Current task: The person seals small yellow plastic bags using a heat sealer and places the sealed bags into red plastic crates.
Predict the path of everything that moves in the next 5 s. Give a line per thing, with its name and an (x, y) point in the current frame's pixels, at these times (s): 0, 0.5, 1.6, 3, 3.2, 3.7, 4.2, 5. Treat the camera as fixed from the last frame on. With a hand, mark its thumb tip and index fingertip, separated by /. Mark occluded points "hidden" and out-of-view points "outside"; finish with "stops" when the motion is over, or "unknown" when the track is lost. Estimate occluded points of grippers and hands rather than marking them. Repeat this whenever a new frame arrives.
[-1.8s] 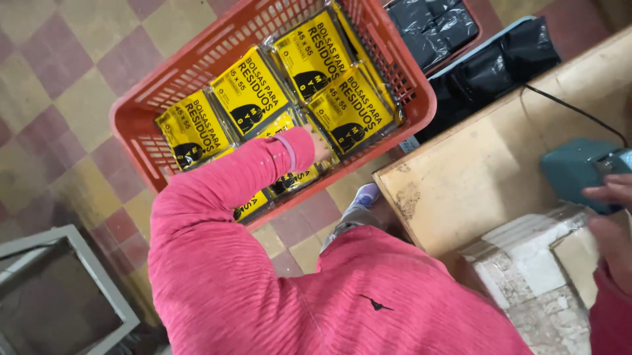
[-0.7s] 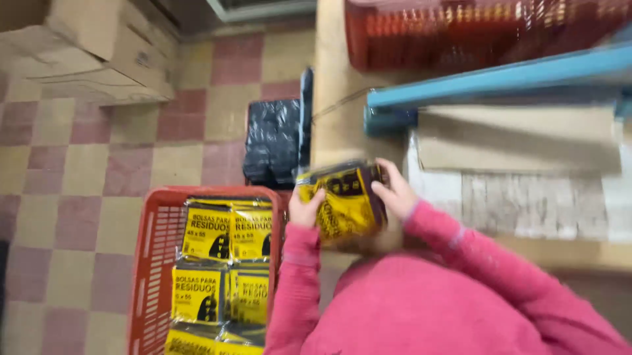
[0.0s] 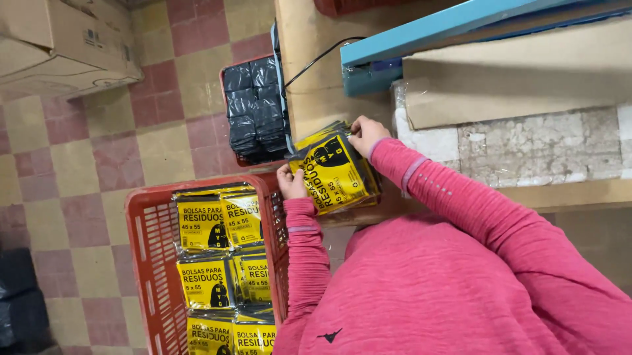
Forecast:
blue heat sealer: (494, 35) (494, 35) (494, 35) (494, 35) (494, 35) (501, 29) (480, 42) (484, 40)
yellow bag packet: (331, 174) (329, 172) (439, 126) (440, 89) (441, 91) (440, 92) (442, 91) (453, 90)
yellow bag packet: hidden hidden (555, 108) (543, 73) (552, 69) stops
left hand: (300, 169)/(291, 164) (284, 166)/(286, 162) (401, 87)/(401, 87) (479, 98)/(455, 59) (480, 98)/(456, 59) (519, 104)/(502, 61) (520, 104)/(505, 64) (454, 103)/(420, 74)
right hand: (352, 138)/(355, 132) (351, 126)/(353, 125) (621, 42)/(630, 42) (503, 100)/(519, 55) (513, 95)/(530, 50) outside (561, 4)/outside (561, 5)/outside

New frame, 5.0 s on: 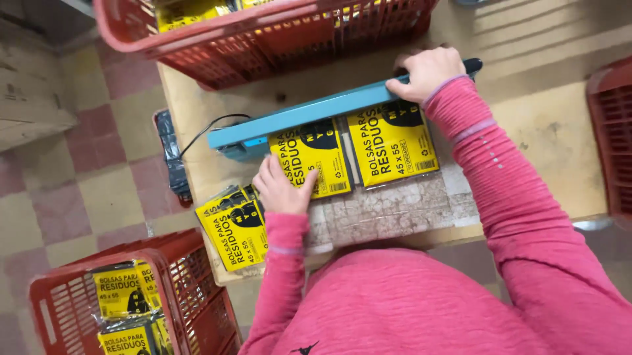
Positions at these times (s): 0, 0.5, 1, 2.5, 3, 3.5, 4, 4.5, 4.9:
blue heat sealer: (346, 105) (352, 92) stops
yellow bag packet: (310, 161) (306, 153) (302, 173) hidden hidden hidden hidden hidden hidden
yellow bag packet: (392, 141) (392, 141) (381, 132) hidden (525, 163) stops
yellow bag packet: (235, 233) (235, 233) (235, 233) (250, 214) (250, 220) (213, 275) (358, 214) (348, 177) (310, 163)
yellow bag packet: hidden hidden hidden hidden hidden hidden hidden (392, 153) (404, 144)
left hand: (314, 170)/(276, 150) (300, 161)/(265, 150) (284, 187)/(277, 181) (207, 196)/(201, 200) (215, 195)/(210, 196) (224, 298)/(219, 306) (301, 180)/(302, 177) (302, 159)/(303, 159) (266, 141)/(261, 138)
right hand: (389, 82)/(403, 70) (423, 100)/(420, 101) (403, 132)/(416, 126) unknown

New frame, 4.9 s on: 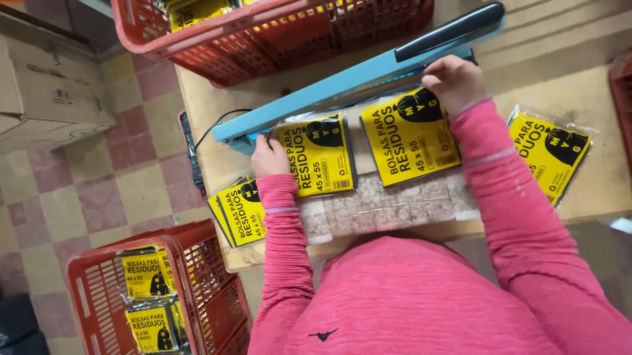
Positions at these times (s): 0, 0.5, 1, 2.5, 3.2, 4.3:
blue heat sealer: (359, 83) (359, 83) (359, 83) (359, 83) (347, 94) (346, 82)
yellow bag packet: (410, 136) (407, 122) (398, 125) (395, 129) stops
left hand: (273, 134)/(268, 132) (354, 164)/(333, 132) (351, 158)/(330, 128) (377, 171)/(358, 136) (316, 177)/(296, 158) (301, 154)/(274, 145)
right hand: (421, 82)/(426, 75) (362, 168)/(364, 127) (354, 166)/(358, 124) (396, 65)/(410, 36) (386, 64)/(403, 51) (434, 30)/(425, 37)

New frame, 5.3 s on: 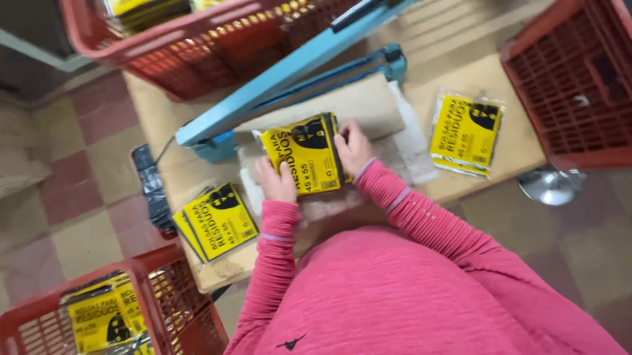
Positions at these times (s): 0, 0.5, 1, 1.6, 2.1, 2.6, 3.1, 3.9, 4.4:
blue heat sealer: (294, 79) (294, 79) (294, 79) (294, 79) (294, 79) (294, 79) (294, 79) (294, 79) (301, 94)
yellow bag packet: (304, 155) (390, 144) (483, 132) stops
yellow bag packet: (219, 221) (219, 221) (228, 214) (203, 217) (311, 171) (289, 155) (283, 147) stops
yellow bag packet: hidden hidden hidden hidden (371, 155) (363, 127) (360, 123) (351, 121) (351, 121)
left hand: (285, 163)/(274, 156) (219, 204)/(196, 211) (202, 205)/(183, 215) (198, 246)/(186, 256) (275, 154)/(266, 156) (243, 142)/(233, 144) (324, 152)/(300, 128) (320, 148)/(299, 123) (324, 148)/(301, 122)

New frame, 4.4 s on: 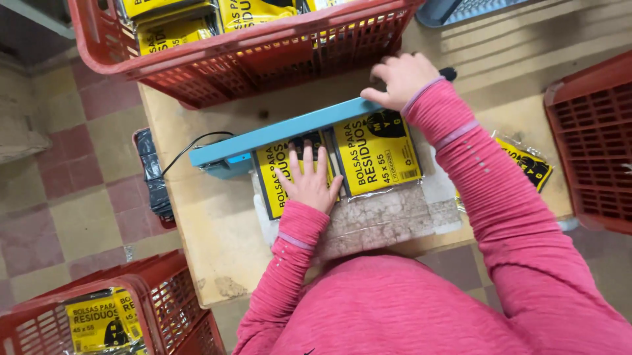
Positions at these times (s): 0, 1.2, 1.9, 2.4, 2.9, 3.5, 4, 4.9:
yellow bag packet: (294, 173) (297, 169) (298, 172) (272, 180) hidden hidden hidden hidden
yellow bag packet: (375, 151) (375, 151) (367, 152) (323, 167) (466, 192) (494, 177) (592, 179) outside
left hand: (341, 177)/(320, 148) (292, 181)/(261, 167) (279, 177)/(263, 170) (283, 183)/(267, 175) (437, 200)/(450, 157) (491, 171)/(465, 143) (583, 193)/(576, 145) (188, 320)/(160, 316)
right hand: (363, 96)/(381, 82) (365, 97)/(375, 83) (378, 142)/(415, 119) (338, 168)/(358, 144) (486, 193)/(518, 170) (494, 193)/(517, 178) (585, 197)/(587, 151) outside

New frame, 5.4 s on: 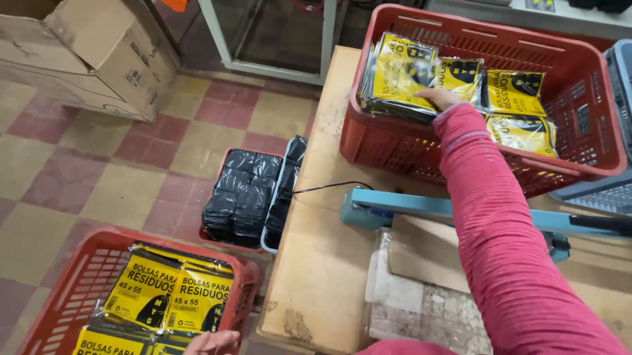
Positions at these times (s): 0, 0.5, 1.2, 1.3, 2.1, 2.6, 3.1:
yellow bag packet: (403, 74) (406, 98) hidden hidden hidden hidden hidden
right hand: (417, 92)/(416, 100) (419, 116)/(428, 118) (298, 249)/(284, 237) (239, 292)/(224, 280) unknown

